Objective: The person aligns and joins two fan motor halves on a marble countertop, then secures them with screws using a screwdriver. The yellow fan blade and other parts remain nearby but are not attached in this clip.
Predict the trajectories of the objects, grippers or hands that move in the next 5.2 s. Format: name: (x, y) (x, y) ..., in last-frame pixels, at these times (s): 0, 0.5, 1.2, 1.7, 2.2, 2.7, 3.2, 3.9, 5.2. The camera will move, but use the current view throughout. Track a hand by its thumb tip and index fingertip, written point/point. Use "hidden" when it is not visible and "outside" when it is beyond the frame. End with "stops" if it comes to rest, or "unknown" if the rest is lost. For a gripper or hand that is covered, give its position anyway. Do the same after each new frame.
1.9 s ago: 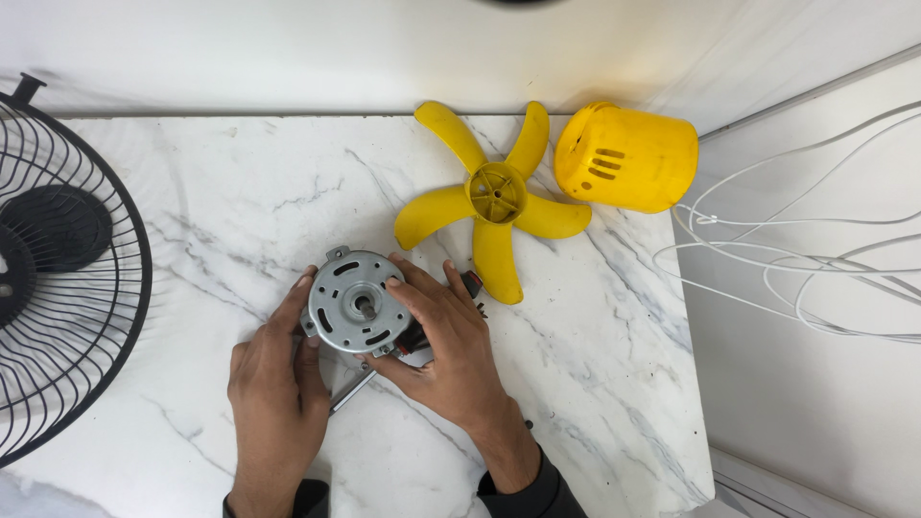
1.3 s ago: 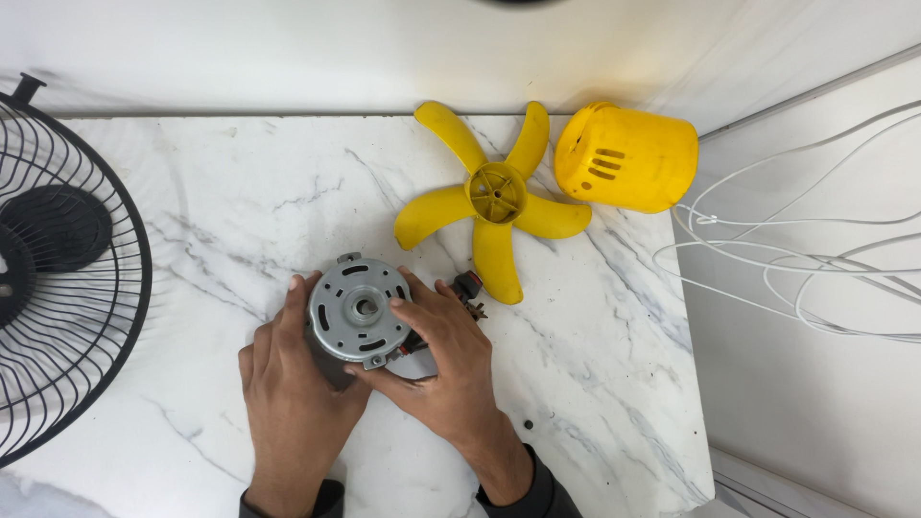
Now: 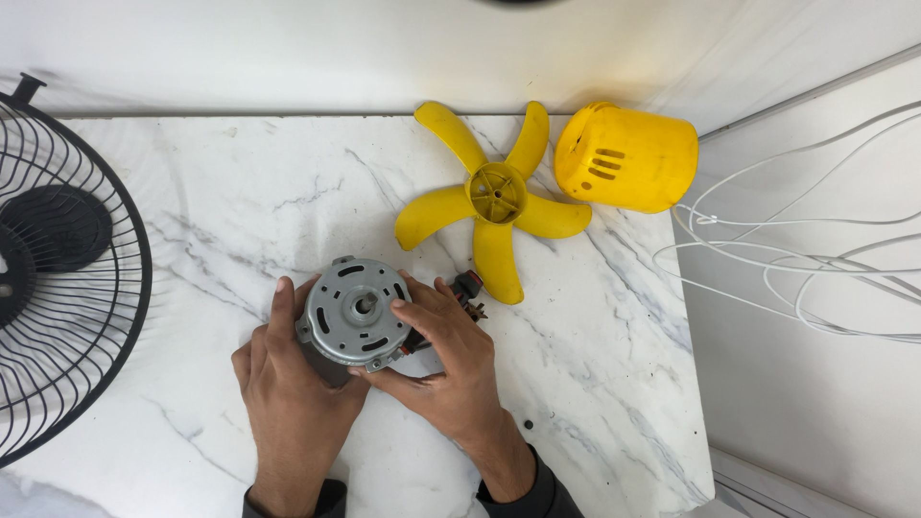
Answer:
silver metal fan motor: (358, 311) (360, 311) (359, 311) (353, 300) (353, 297) (353, 297) (354, 299) (354, 299) (344, 277)
left hand: (365, 359)/(279, 287) (363, 361)/(283, 288) (370, 359)/(296, 290) (367, 348)/(296, 284) (370, 346)/(294, 281) (371, 345)/(294, 281) (368, 351)/(293, 286) (365, 350)/(292, 282) (345, 336)/(303, 337)
right hand: (357, 374)/(392, 304) (359, 375)/(394, 303) (387, 373)/(402, 336) (379, 364)/(393, 329) (381, 356)/(393, 327) (383, 355)/(392, 345) (389, 349)/(395, 337) (418, 354)/(398, 348) (380, 364)/(361, 350)

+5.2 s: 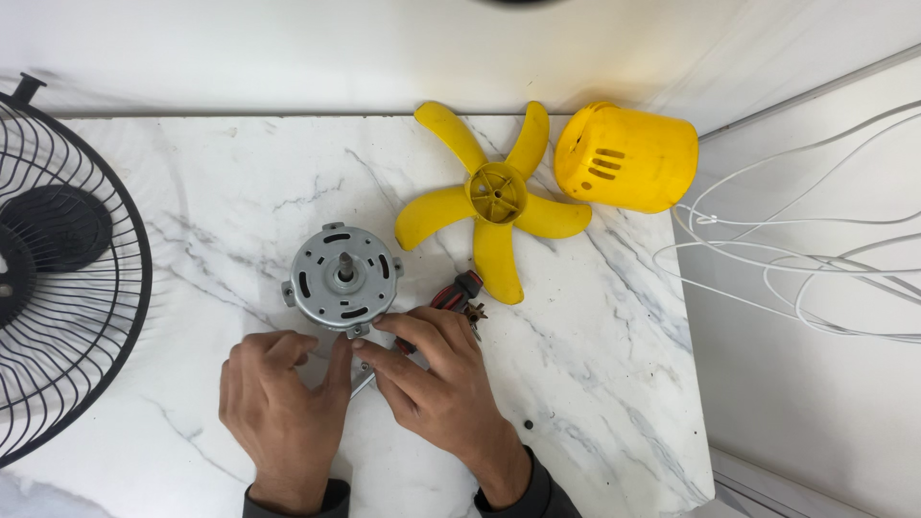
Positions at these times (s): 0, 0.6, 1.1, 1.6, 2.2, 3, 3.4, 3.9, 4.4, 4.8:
left hand: (344, 335)/(302, 336) (349, 339)/(329, 336) (340, 347)/(311, 330) (342, 339)/(310, 333) (340, 337)/(317, 331) (336, 335)/(316, 330) (332, 334)/(312, 328) (336, 335)/(306, 322) (359, 345)/(317, 327) (351, 338)/(330, 333)
right hand: (380, 364)/(361, 349) (374, 355)/(368, 330) (372, 363)/(360, 336) (368, 364)/(357, 336) (363, 363)/(355, 332) (360, 371)/(352, 342) (375, 368)/(351, 330) (370, 368)/(348, 332) stops

